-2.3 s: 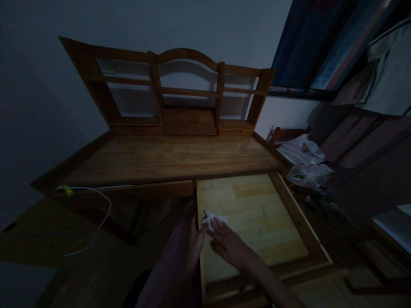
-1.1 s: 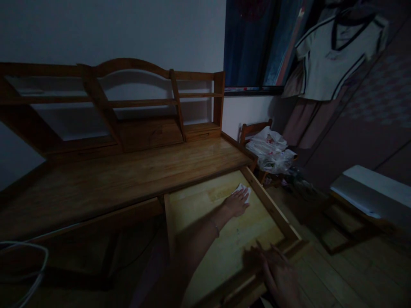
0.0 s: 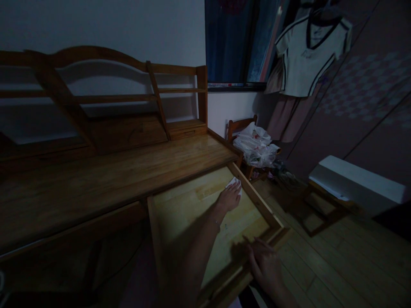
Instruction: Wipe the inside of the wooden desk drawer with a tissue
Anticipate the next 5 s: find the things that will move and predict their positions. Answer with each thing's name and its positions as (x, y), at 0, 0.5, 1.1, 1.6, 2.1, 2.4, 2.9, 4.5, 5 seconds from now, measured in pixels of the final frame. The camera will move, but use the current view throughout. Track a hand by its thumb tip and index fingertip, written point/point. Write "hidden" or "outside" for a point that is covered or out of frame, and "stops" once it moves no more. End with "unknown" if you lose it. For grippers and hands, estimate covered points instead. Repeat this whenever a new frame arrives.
white tissue: (235, 186) (245, 201) (249, 208) (252, 213) (262, 224) (248, 229) (207, 186) hidden hidden
left hand: (241, 196)/(242, 186) (250, 215)/(252, 202) (253, 223)/(256, 211) (256, 229)/(259, 216) (260, 238)/(270, 230) (243, 242)/(255, 234) (208, 195)/(214, 186) unknown

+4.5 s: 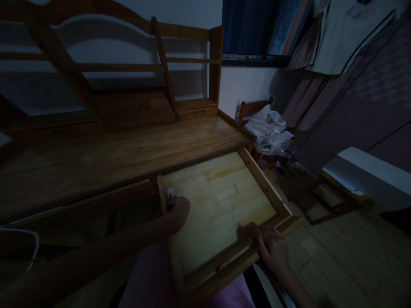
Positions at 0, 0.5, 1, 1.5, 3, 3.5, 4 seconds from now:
white tissue: hidden hidden (186, 249) hidden (243, 226) (196, 195) hidden

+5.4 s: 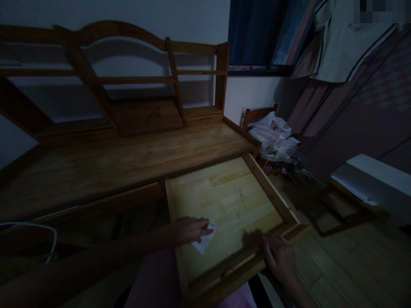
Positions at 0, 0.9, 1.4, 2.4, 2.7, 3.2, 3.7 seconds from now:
white tissue: (204, 239) (229, 225) (235, 185) (249, 233) (246, 238) (179, 191) (160, 205)
left hand: (203, 239)/(212, 233) (221, 243)/(230, 233) (234, 200)/(238, 190) (239, 237)/(253, 241) (244, 234)/(249, 231) (137, 224)/(145, 220) unknown
right hand: (264, 241)/(260, 245) (264, 241)/(261, 245) (264, 241)/(260, 245) (261, 243)/(256, 227) (248, 239)/(243, 224) (189, 197)/(181, 185) (168, 215)/(157, 201)

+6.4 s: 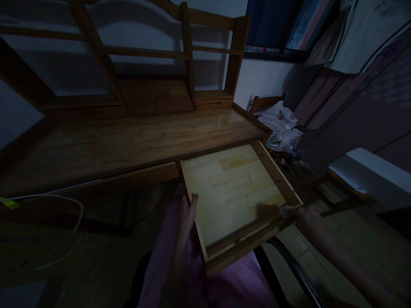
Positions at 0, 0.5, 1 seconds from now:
white tissue: hidden (240, 239) (200, 266)

